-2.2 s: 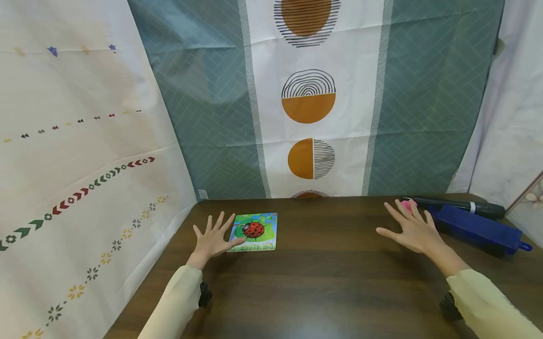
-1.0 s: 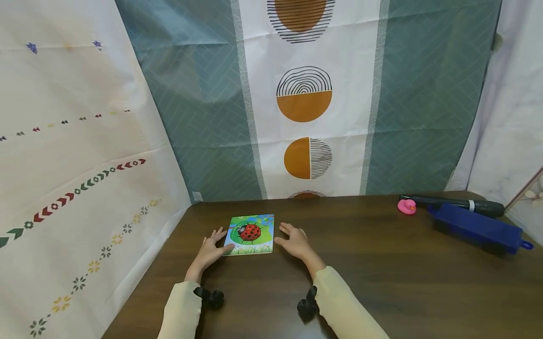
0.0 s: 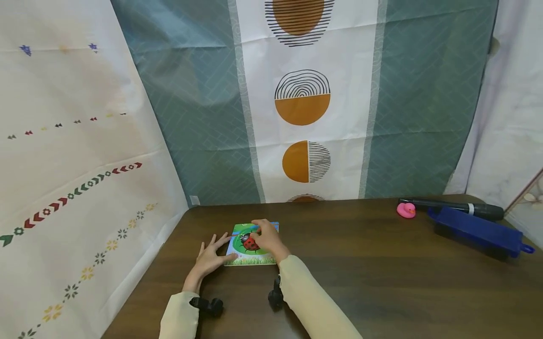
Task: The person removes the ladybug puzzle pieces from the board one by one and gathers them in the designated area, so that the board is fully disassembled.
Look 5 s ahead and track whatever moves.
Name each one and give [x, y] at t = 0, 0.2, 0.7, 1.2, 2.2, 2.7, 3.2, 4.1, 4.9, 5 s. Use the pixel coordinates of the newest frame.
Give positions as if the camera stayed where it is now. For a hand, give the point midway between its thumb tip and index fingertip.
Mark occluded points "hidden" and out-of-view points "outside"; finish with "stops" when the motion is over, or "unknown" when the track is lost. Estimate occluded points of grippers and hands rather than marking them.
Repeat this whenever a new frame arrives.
green corner puzzle piece: [241, 230] [241, 230] [241, 230] [241, 230] [241, 229] [241, 229] [241, 232] [248, 222] [303, 216] [308, 217]
right hand: [248, 228] [245, 229] [242, 231] [241, 232] [242, 229] [244, 229] [244, 231] [246, 221] [303, 212] [307, 214]

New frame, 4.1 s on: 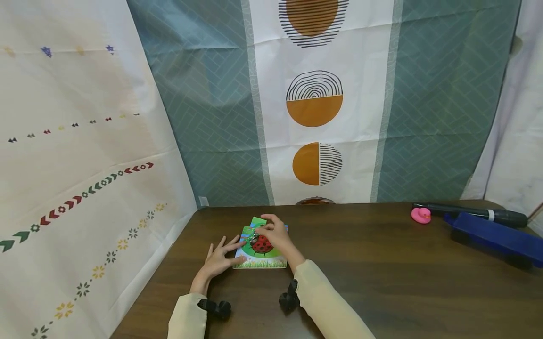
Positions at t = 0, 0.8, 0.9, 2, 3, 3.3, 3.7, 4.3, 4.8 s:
green corner puzzle piece: [258, 224] [314, 218] [319, 220] [328, 228] stops
right hand: [255, 223] [313, 215] [318, 216] [328, 226] [271, 230] [256, 230] [255, 231] stops

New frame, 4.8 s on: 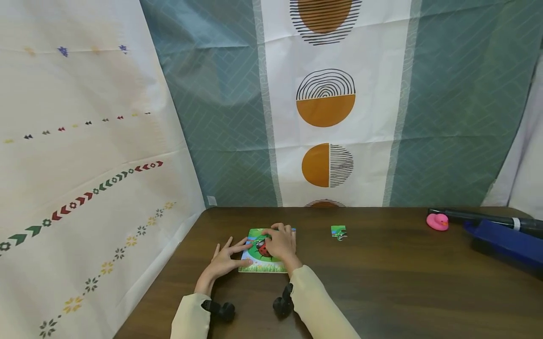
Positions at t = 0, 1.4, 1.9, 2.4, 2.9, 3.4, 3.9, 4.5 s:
blue, green and red edge puzzle piece: [271, 234] [271, 234] [270, 233] [270, 230] [276, 224] [303, 221] [355, 223] [358, 230]
right hand: [262, 236] [267, 229] [266, 233] [267, 231] [277, 223] [303, 217] [356, 216] [361, 224]

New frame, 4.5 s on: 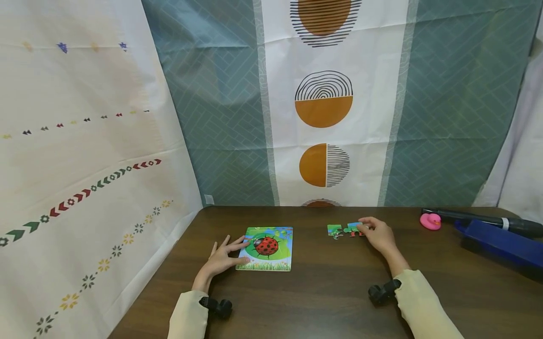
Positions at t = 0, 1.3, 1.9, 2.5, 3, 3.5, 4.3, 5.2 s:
right hand: [356, 223] [354, 227] [355, 220] [308, 226] [279, 235] [274, 239] [273, 239] [281, 231]

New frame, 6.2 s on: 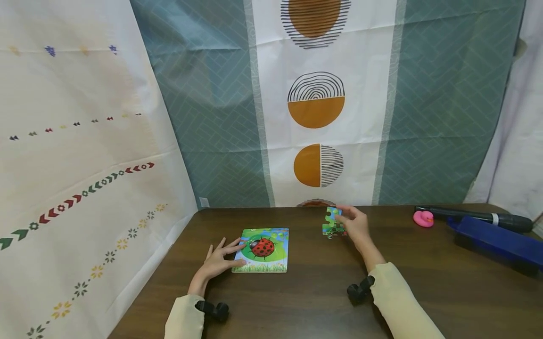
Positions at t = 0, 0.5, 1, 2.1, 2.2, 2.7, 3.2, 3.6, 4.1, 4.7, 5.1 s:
blue corner puzzle piece: [333, 216] [373, 220] [371, 229] stops
right hand: [334, 211] [375, 213] [371, 224] [367, 228] [367, 228] [367, 226] [344, 221] [302, 227] [259, 238] [250, 245] [247, 248]

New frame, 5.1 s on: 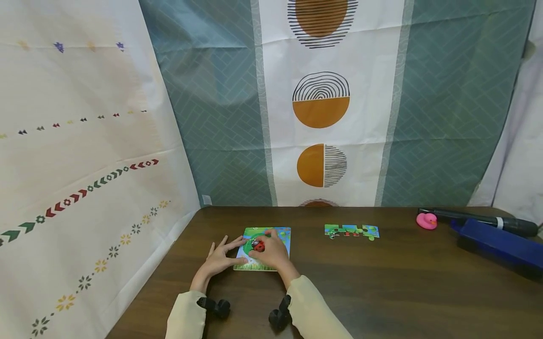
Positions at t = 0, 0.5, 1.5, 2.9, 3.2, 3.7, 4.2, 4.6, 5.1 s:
green puzzle piece with ladybug face: [249, 247] [250, 246] [252, 239] [322, 223] [329, 231] [334, 243] stops
right hand: [249, 246] [249, 247] [256, 236] [327, 221] [334, 229] [339, 241] stops

